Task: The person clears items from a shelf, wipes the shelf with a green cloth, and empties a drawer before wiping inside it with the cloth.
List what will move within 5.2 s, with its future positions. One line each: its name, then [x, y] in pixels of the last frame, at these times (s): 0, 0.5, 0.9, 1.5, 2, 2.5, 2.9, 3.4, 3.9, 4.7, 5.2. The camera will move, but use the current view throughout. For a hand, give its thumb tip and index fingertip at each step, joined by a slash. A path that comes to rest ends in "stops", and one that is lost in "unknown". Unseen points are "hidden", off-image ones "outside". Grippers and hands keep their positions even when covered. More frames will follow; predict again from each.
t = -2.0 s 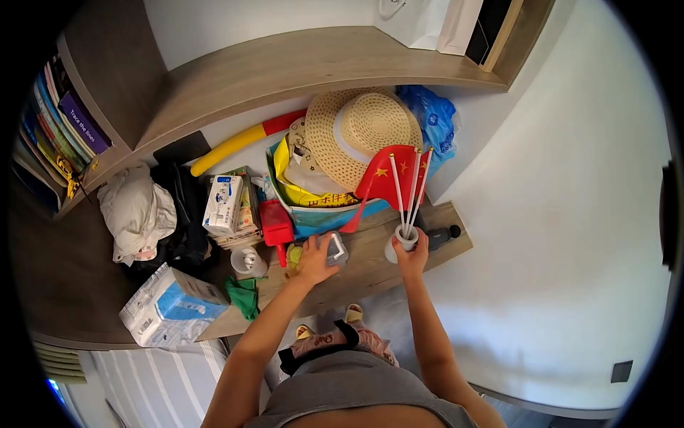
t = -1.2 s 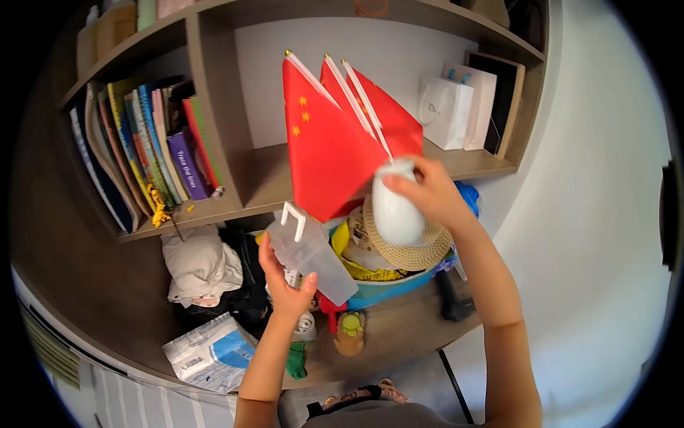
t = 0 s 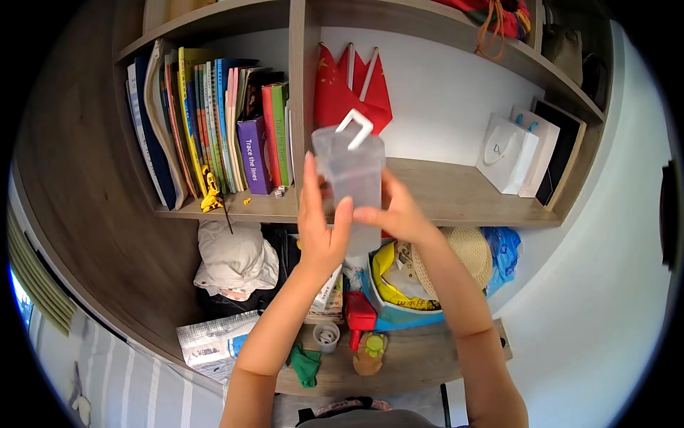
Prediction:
clear plastic box with white handle: [352, 184] [333, 140] [398, 169] [398, 169] [398, 169] [392, 157] [378, 161] [369, 154] [335, 135] [339, 114] [339, 114]
translucent panda cup: [326, 336] [326, 336] [326, 336] [350, 331] [428, 305] [478, 201] [429, 165] [433, 166] [423, 169] [338, 162] [332, 167]
left hand: [346, 199]/[309, 156] [301, 257]/[294, 240] [315, 316]/[315, 308] [357, 339]/[350, 308] [383, 269]/[385, 261] [386, 178]/[378, 156] [364, 189]/[360, 155] [356, 193]/[353, 154] [348, 175]/[321, 135] [326, 239]/[325, 216] [309, 298]/[313, 289]
right hand: [354, 214]/[358, 154] [323, 149]/[340, 130] [377, 227]/[387, 206] [345, 349]/[361, 321] [406, 321]/[428, 301] [461, 225]/[473, 196] [423, 170]/[430, 165] [426, 173]/[432, 169] [413, 186]/[427, 168] [338, 193]/[353, 176] [380, 219]/[388, 204]

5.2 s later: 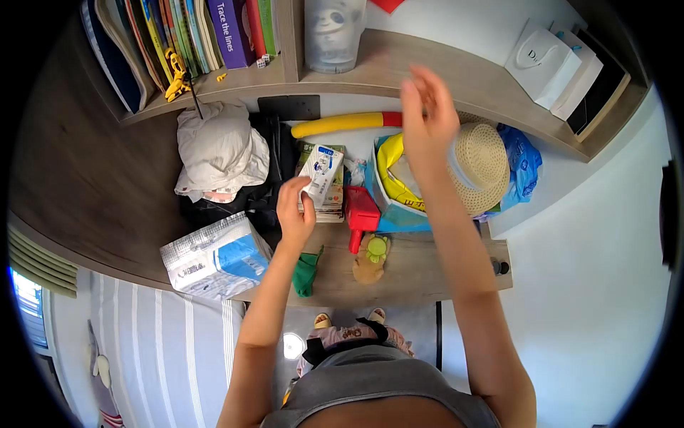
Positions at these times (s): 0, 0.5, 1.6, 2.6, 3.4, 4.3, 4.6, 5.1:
red toy gun: [361, 213] [364, 207] [349, 240] [421, 37] [407, 33] [399, 38] stops
brown capybara plush with green turtle: [371, 258] [372, 260] [415, 243] [525, 77] [437, 22] stops
small white tissue pack: [321, 174] [321, 174] [321, 174] [321, 174] [321, 174] [321, 174] [320, 168] [336, 185]
left hand: [302, 193]/[307, 182] [373, 232]/[361, 196] [336, 270]/[312, 234] [445, 53]/[395, 35] [430, 56]/[400, 12] [332, 207]/[323, 188] [324, 199]/[311, 173] [338, 221]/[314, 199]
right hand: [399, 86]/[410, 70] [378, 252]/[379, 245] [412, 265]/[434, 244] [527, 91]/[542, 78] [432, 27]/[448, 15] [491, 76]/[502, 63] [390, 180]/[388, 169] [339, 208]/[368, 179]

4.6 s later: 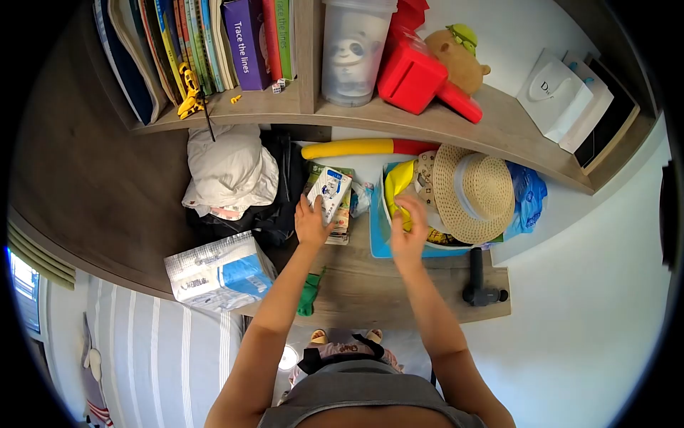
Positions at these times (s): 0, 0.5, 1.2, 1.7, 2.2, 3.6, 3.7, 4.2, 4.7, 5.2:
small white tissue pack: [328, 194] [344, 215] [534, 108] [491, 89] [496, 91] stops
black massage gun: [480, 288] [480, 288] [480, 288] [480, 288] [480, 288] [501, 302] [513, 303] [575, 167] [542, 134] [534, 127]
left hand: [331, 223]/[319, 196] [343, 248]/[321, 226] [478, 165]/[485, 136] [474, 157]/[478, 131] [471, 242]/[478, 241] [480, 304]/[488, 289] [488, 316]/[502, 295] [556, 182]/[565, 159] [525, 141]/[534, 120] [502, 175]/[521, 160]
right hand: [397, 214]/[396, 202] [345, 236]/[375, 209] [545, 108]/[539, 100] [504, 75]/[497, 77] [515, 265]/[516, 260] [509, 307]/[516, 296] [530, 313]/[531, 298] [603, 178]/[589, 166] [570, 139]/[561, 138] [556, 173]/[567, 161]

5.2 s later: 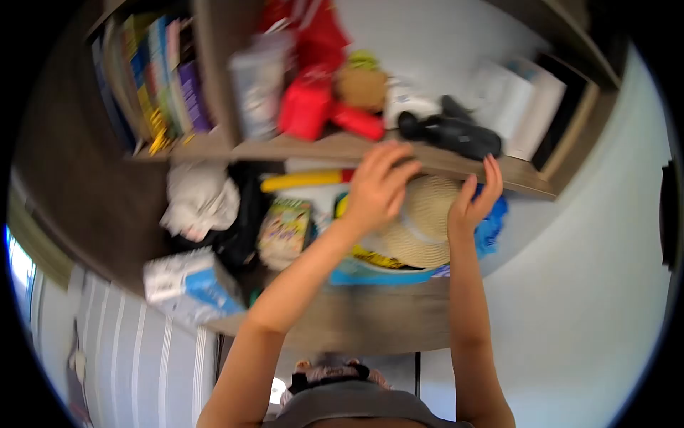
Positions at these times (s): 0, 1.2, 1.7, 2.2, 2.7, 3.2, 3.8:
large blue and white tissue package: [193, 287] [198, 267] [299, 246] [458, 159] [457, 55] [446, 44] [457, 44]
left hand: [400, 185]/[414, 165] [159, 295]/[152, 281] [213, 266]/[209, 240] [371, 217]/[347, 121] [406, 29]/[403, 38] [407, 45]/[383, 29] [433, 90]/[402, 38]
right hand: [473, 175]/[486, 160] [228, 298]/[232, 274] [338, 304]/[361, 271] [567, 174]/[534, 156] [513, 44]/[497, 49] [494, 66]/[503, 50] [454, 88]/[478, 65]

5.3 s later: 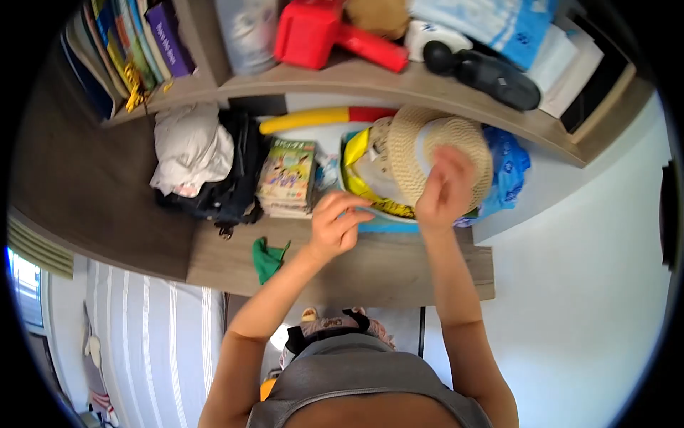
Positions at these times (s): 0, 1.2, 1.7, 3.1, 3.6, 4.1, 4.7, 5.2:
green cloth: [268, 259] [202, 254] [243, 252] [312, 262] [233, 262] [227, 244] [282, 279] [372, 286]
brown belt with metal buckle: [224, 229] [221, 225] [244, 239] [391, 34] [388, 40] [388, 40] hidden hidden
left hand: [351, 214]/[367, 214] [209, 265]/[199, 252] [247, 273]/[249, 256] [308, 279]/[310, 266] [229, 280]/[228, 267] [217, 256]/[220, 242] [280, 297]/[289, 283] [375, 291]/[381, 279]
right hand: [436, 167]/[432, 156] [223, 245]/[218, 233] [246, 244]/[245, 238] [402, 49]/[420, 24] [326, 260]/[321, 251] [312, 273]/[328, 258] [330, 280]/[340, 270] [421, 301]/[433, 296]

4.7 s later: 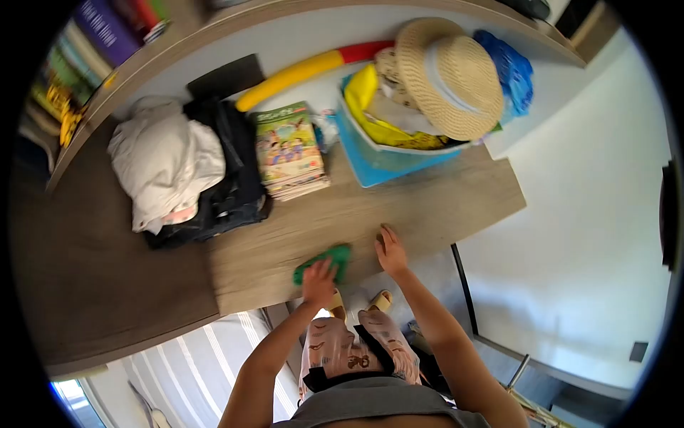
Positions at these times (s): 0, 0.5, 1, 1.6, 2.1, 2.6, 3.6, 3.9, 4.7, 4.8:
green cloth: [324, 264] [421, 233] [470, 182] [509, 195] [421, 189] [295, 245] [377, 222] [379, 221] [447, 281] [444, 275]
wooden desk drawer: hidden hidden hidden hidden hidden hidden hidden [458, 244] [492, 256] [492, 256]
left hand: [331, 285]/[334, 265] [425, 237]/[425, 222] [473, 193]/[479, 180] [508, 204]/[516, 198] [421, 202]/[426, 186] [308, 251]/[295, 238] [379, 238]/[386, 219] [381, 235]/[388, 217] [455, 285]/[457, 282] [454, 251]/[456, 247]
right hand: [377, 243]/[382, 229] [468, 231]/[476, 222] [486, 222]/[488, 210] [487, 225]/[489, 210] [486, 222]/[490, 208] [439, 243]/[450, 229] [426, 242]/[409, 236] [428, 261]/[417, 260] [457, 284]/[449, 273] [456, 284]/[451, 273]

